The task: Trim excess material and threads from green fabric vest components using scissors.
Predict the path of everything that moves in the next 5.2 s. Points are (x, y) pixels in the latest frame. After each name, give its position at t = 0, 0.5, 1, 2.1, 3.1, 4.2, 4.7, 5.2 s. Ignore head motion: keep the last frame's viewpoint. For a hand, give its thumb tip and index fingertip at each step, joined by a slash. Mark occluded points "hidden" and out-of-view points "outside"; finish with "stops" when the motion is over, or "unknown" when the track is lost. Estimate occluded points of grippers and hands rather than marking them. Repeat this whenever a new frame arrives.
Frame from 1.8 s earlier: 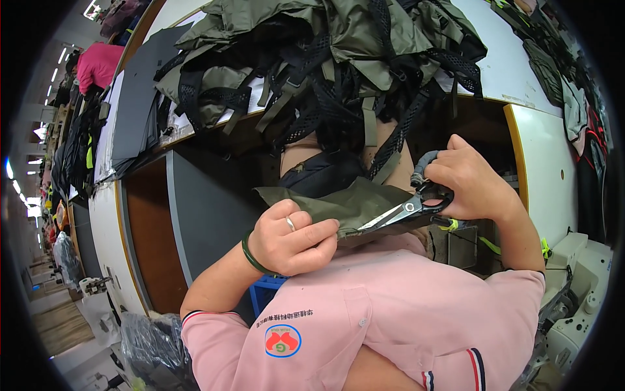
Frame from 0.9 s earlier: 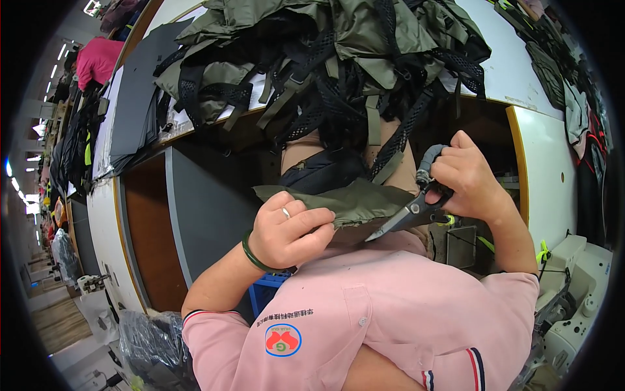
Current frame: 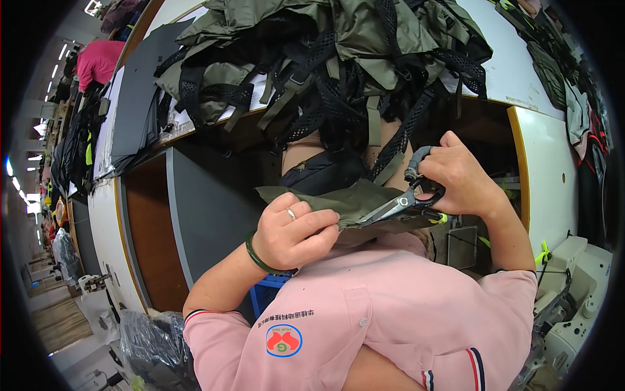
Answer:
black scissors with grey-wrapped handle: (404, 201) (415, 196) (403, 187) (406, 197) (387, 185) (389, 190) (400, 183) (404, 177)
olive green vest piece with black trim: (355, 209) (359, 210) (352, 222) (352, 228) (350, 233) (352, 217) (353, 218) (359, 219)
left hand: (324, 227)/(331, 232) (332, 223)/(335, 223) (342, 214)/(353, 206) (345, 219)/(353, 212) (360, 212)/(356, 202) (343, 215)/(333, 195) (343, 213)/(338, 192) (345, 213)/(345, 192)
right hand: (423, 194)/(435, 183) (408, 223)/(422, 196) (405, 214)/(424, 186) (420, 212)/(441, 187) (382, 221)/(390, 195) (397, 228)/(423, 189) (405, 208)/(430, 181) (422, 165)/(444, 162)

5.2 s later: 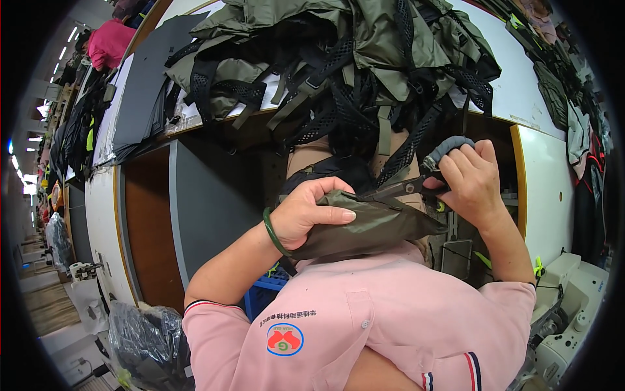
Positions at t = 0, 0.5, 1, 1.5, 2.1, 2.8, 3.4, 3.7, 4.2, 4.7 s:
olive green vest piece with black trim: (365, 225) (365, 225) (365, 225) (366, 225) (366, 226) (366, 226) (361, 213) (360, 214) (361, 204) (365, 204)
right hand: (429, 177)/(451, 175) (427, 174)/(448, 174) (433, 176)/(454, 173) (435, 171)/(453, 170) (433, 172)/(454, 175) (429, 174)/(450, 178) (407, 221)/(416, 207) (410, 220)/(417, 208) (393, 237)/(401, 217) (431, 197)/(445, 189)

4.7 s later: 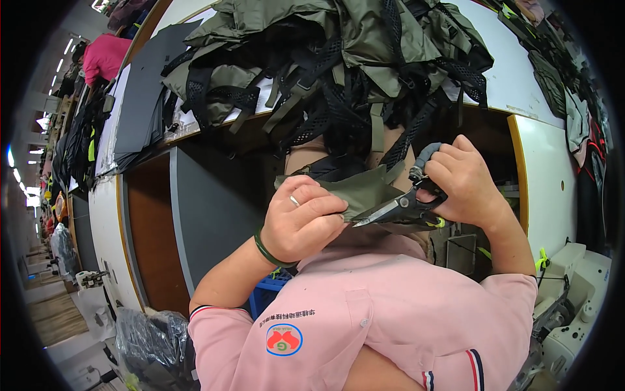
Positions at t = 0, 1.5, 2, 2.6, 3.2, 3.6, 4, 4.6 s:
black scissors with grey-wrapped handle: hidden (402, 33) (436, 66) (478, 128) (491, 141) (419, 132) (450, 99) (451, 126)
olive green vest piece with black trim: (366, 39) (366, 39) (366, 39) hidden (350, 196) (355, 203) (361, 201) (363, 206)
left hand: (342, 219)/(337, 221) (281, 288)/(278, 274) (334, 29)/(328, 27) unknown
right hand: (426, 191)/(440, 182) (389, 45)/(406, 36) (421, 71)/(436, 71) (458, 127)/(468, 122) (462, 133)/(473, 132) (398, 151)/(405, 140) (414, 137)/(419, 123) (427, 153)/(441, 128)

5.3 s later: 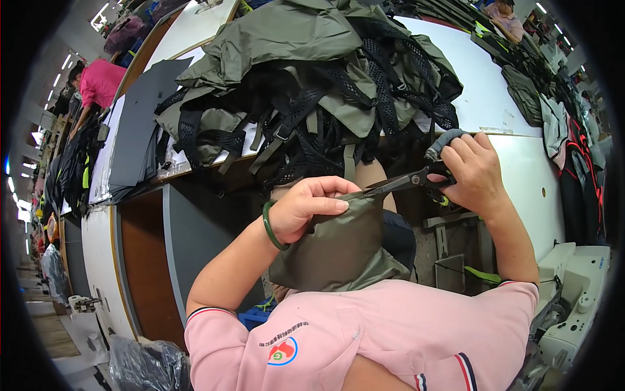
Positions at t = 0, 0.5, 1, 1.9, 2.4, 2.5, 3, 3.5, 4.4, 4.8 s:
black scissors with grey-wrapped handle: (417, 179) (420, 172) (404, 170) (395, 206) (396, 210) (396, 211) (408, 195) (397, 180) (406, 204) (405, 208)
olive green vest piece with black trim: (340, 242) (339, 242) (333, 246) (333, 255) (332, 257) (331, 257) (333, 257) (342, 239) stops
left hand: (345, 207)/(360, 193) (345, 210)/(358, 195) (345, 231)/(336, 217) (356, 239)/(350, 231) (355, 242)/(349, 235) (355, 243)/(349, 236) (354, 246)/(346, 236) (327, 233)/(327, 235) (307, 242)/(328, 245) (311, 248)/(328, 247)
right hand: (435, 176)/(452, 163) (437, 167)/(453, 161) (390, 209)/(396, 195) (415, 225)/(427, 192) (416, 230)/(431, 200) (415, 232)/(431, 201) (403, 229)/(417, 202) (388, 203)/(387, 181) (423, 213)/(433, 188) (422, 220)/(432, 195)

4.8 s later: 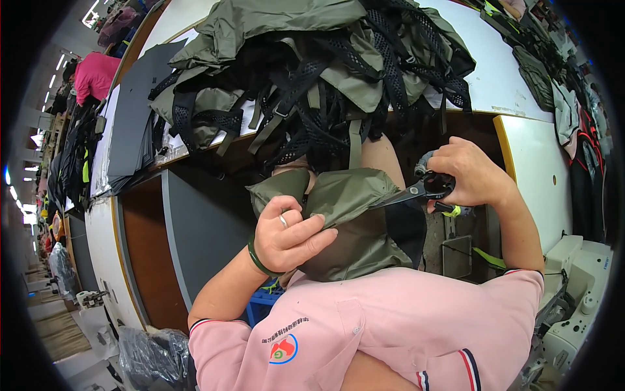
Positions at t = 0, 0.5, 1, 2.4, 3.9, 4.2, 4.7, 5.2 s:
black scissors with grey-wrapped handle: (416, 191) (415, 190) (416, 189) (416, 191) (389, 206) (387, 204) (382, 198) (381, 197)
olive green vest piece with black trim: (348, 227) (348, 228) (349, 228) (340, 237) (335, 240) stops
left hand: (315, 234)/(333, 234) (314, 234)/(334, 234) (316, 234)/(335, 233) (295, 231)/(295, 235) (303, 235)/(304, 235) (305, 232)/(305, 231) (312, 230)/(320, 222) (314, 225)/(329, 214)
right hand: (433, 204)/(446, 177) (434, 204)/(445, 179) (437, 197)/(447, 176) (418, 200)/(420, 183) (404, 216)/(414, 189) (399, 215)/(414, 189) stops

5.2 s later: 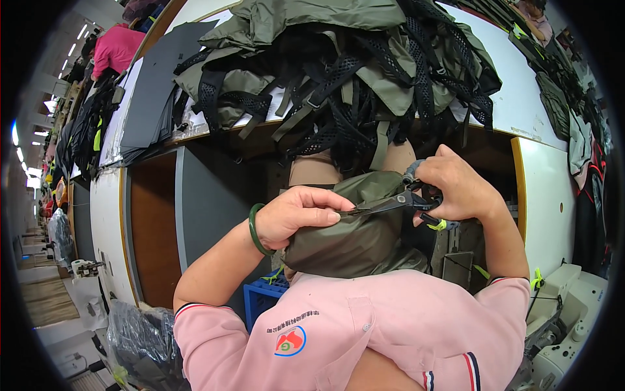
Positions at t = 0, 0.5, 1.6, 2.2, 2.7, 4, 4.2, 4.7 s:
black scissors with grey-wrapped handle: (402, 198) (402, 197) (409, 187) (407, 188) (408, 176) (397, 182) (402, 168) (407, 193)
left hand: (336, 217)/(351, 209) (337, 219)/(352, 210) (335, 210)/(351, 202) (335, 211)/(353, 203) (336, 211)/(352, 203) (355, 211)/(367, 202) (348, 223)/(354, 203) (344, 225)/(348, 208)
right hand: (416, 221)/(433, 192) (416, 215)/(438, 189) (426, 179)/(445, 171) (425, 175)/(443, 168) (422, 170)/(444, 165) (381, 212)/(389, 191) (380, 208)/(387, 192) (417, 220)/(434, 191)

